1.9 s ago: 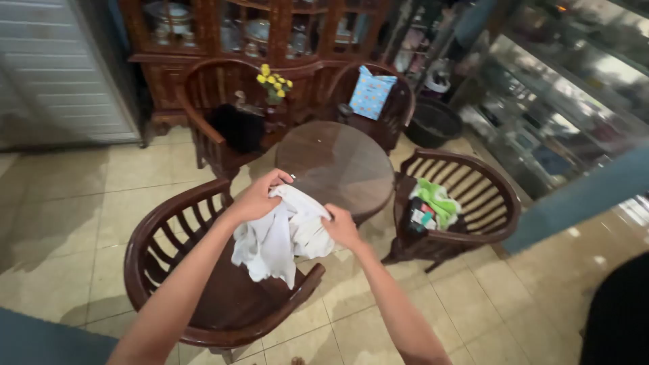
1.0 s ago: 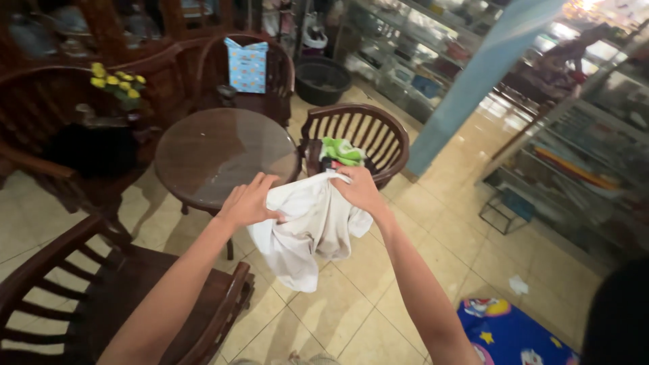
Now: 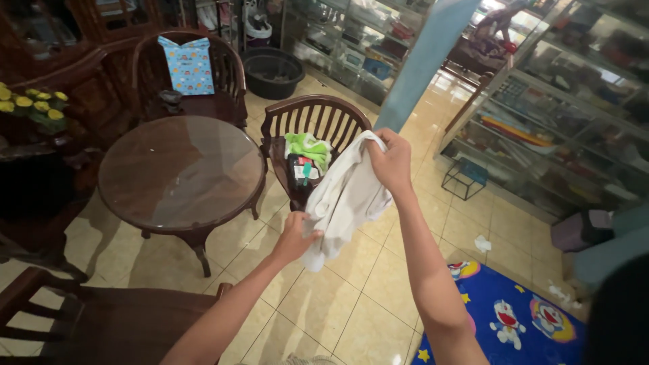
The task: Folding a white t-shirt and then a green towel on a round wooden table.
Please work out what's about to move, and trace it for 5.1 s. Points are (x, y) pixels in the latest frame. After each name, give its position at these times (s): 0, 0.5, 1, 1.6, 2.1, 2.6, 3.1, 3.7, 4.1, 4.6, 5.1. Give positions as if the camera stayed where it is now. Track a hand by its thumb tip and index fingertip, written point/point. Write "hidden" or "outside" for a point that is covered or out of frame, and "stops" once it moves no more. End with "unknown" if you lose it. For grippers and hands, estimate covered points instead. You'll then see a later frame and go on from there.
white t-shirt: (347, 195) (357, 197) (299, 201) (250, 171) (223, 134) (189, 132) (170, 139) (176, 155) (174, 155) (165, 144) (167, 146)
left hand: (321, 235)/(304, 213) (319, 226)/(319, 220) (227, 179)/(226, 175) (162, 150)/(160, 149) (117, 107)/(125, 105) (74, 81)/(70, 82) (95, 91)/(91, 90) (133, 146)/(115, 135) (127, 183)/(117, 162) (142, 187)/(135, 160) (163, 191)/(156, 174)
right hand: (370, 138)/(370, 141) (386, 137)/(385, 138) (373, 154)/(382, 153) (326, 132)/(327, 134) (293, 105)/(294, 107) (251, 98)/(259, 104) (227, 103)/(232, 100) (220, 155)/(226, 139) (221, 182)/(224, 164) (203, 185)/(210, 164) (210, 184)/(211, 170)

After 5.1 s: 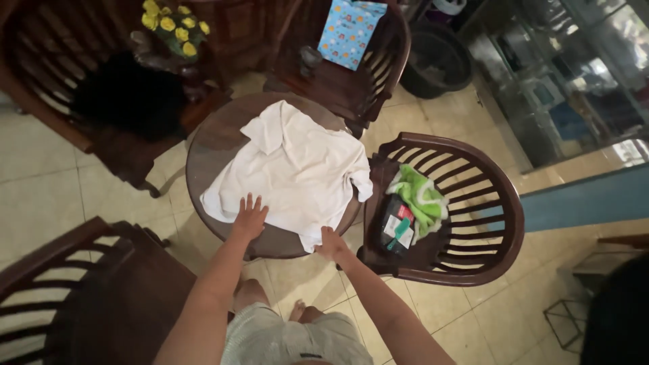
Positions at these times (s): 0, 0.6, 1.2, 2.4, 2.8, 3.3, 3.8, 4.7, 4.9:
white t-shirt: (294, 174) (306, 189) (309, 197) (292, 214) (285, 206) (279, 196) (277, 204) (286, 202) (284, 203)
left hand: (263, 227)/(267, 204) (275, 250)/(276, 237) (245, 252)/(242, 239) (208, 243)/(215, 224) (216, 209)/(229, 185) (240, 175)/(259, 163) (246, 136)/(254, 139) (245, 126)/(248, 126) (242, 119)/(244, 118)
right hand: (313, 246)/(322, 225) (324, 275)/(322, 257) (339, 265)/(339, 264) (309, 277)/(323, 267) (300, 248)/(315, 233) (297, 230)/(312, 230) (305, 227)/(324, 222) (209, 207)/(218, 212) (205, 208)/(213, 213)

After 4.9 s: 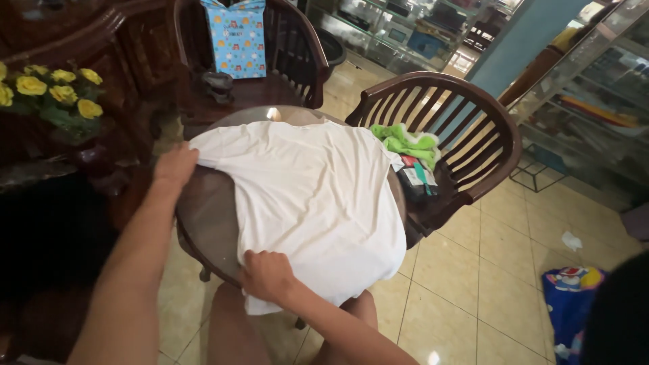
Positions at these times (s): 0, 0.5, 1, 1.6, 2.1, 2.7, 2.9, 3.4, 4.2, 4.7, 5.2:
white t-shirt: (314, 203) (300, 206) (300, 209) (286, 197) (287, 191) (286, 197) (287, 200) (303, 204) (298, 203) (305, 204) (306, 198)
left hand: (189, 158)/(190, 158) (202, 159)/(197, 143) (261, 166)/(252, 143) (391, 171)/(398, 156) (397, 168)/(394, 163) (398, 169)/(401, 153) (381, 169)/(384, 145) (280, 172)/(271, 151) (229, 246)/(249, 233) (228, 260)/(236, 256) (253, 228)/(256, 221)
right hand: (244, 268)/(255, 268) (280, 235)/(286, 215) (367, 223)/(377, 211) (388, 221)/(396, 224) (392, 219)/(401, 219) (395, 214)/(404, 208) (373, 206)/(388, 189) (324, 218)/(333, 200) (323, 244)/(327, 223) (297, 316)/(294, 280) (308, 273)/(309, 271)

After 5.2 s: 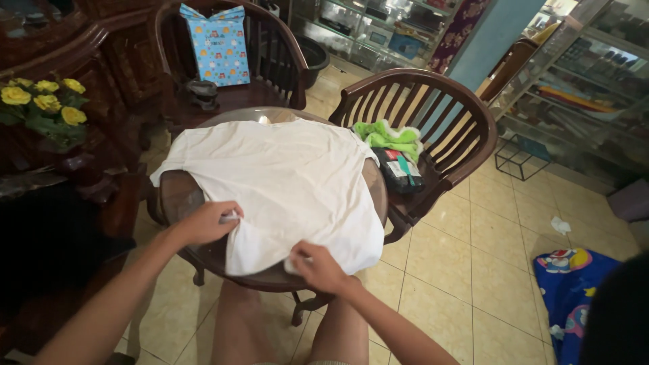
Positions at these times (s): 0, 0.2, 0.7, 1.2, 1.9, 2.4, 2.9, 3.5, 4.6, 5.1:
white t-shirt: (286, 191) (291, 185) (291, 184) (292, 180) (288, 181) (293, 180) (287, 197) (289, 205) (291, 189) (293, 186)
left hand: (238, 222)/(240, 216) (252, 206)/(255, 199) (255, 203)/(259, 197) (273, 204)/(276, 202) (271, 204)/(264, 204) (265, 206)/(268, 202) (229, 248)/(236, 231) (254, 259)/(258, 253) (217, 215)/(221, 210) (250, 201)/(250, 202)
right hand: (292, 260)/(292, 258) (310, 230)/(310, 234) (312, 230)/(320, 216) (269, 251)/(289, 224) (315, 204)/(321, 203) (284, 240)/(290, 227) (355, 241)/(370, 219) (377, 254)/(380, 256) (402, 225)/(404, 200) (386, 219)/(390, 205)

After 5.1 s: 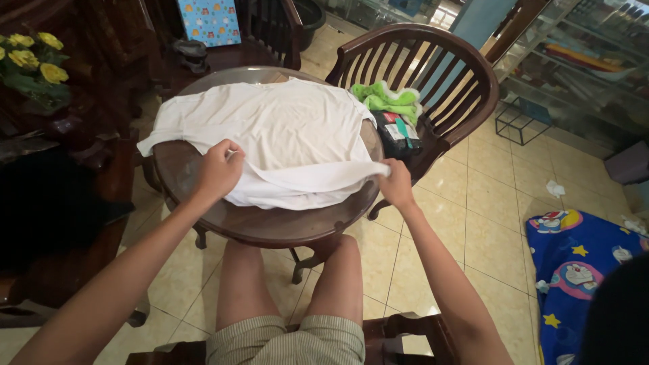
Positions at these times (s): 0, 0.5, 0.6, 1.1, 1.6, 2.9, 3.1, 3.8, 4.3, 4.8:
white t-shirt: (284, 140) (283, 140) (285, 140) (290, 143) (286, 142) (283, 161) (282, 162) (278, 156) (278, 147) (281, 151)
left hand: (241, 154)/(240, 155) (240, 190)/(242, 171) (236, 186)/(238, 168) (220, 160)/(222, 154) (211, 184)/(217, 170) (208, 202)/(230, 200) (218, 204)/(231, 201) (227, 182)/(223, 180) (230, 182)/(228, 168) (154, 140)/(135, 135)
right hand: (379, 175)/(383, 161) (398, 160)/(391, 157) (399, 162)/(395, 160) (411, 158)/(401, 160) (421, 166)/(410, 175) (261, 272)/(243, 248) (259, 252)/(237, 239) (305, 175)/(298, 172) (288, 192)/(287, 187) (272, 219)/(267, 204)

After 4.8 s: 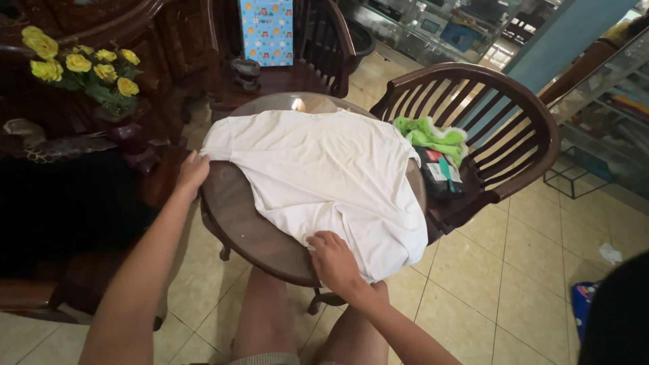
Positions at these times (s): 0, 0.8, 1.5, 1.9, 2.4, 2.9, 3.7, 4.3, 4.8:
white t-shirt: (327, 182) (328, 189) (332, 189) (328, 185) (327, 189) (327, 191) (348, 184) (362, 181) (364, 184)
left hand: (209, 156)/(192, 149) (242, 155)/(219, 132) (205, 135)/(199, 121) (216, 107)/(211, 88) (188, 128)/(184, 114) (200, 154)/(191, 161) (226, 85)/(217, 77) (312, 79)/(316, 67) (289, 122)/(281, 107)
right hand: (312, 255)/(309, 239) (305, 251)/(309, 234) (319, 253)/(323, 247) (323, 222)/(345, 203) (286, 297)/(278, 284) (262, 282)/(280, 265) (330, 246)/(332, 240) (379, 237)/(378, 234) (338, 279)/(344, 253)

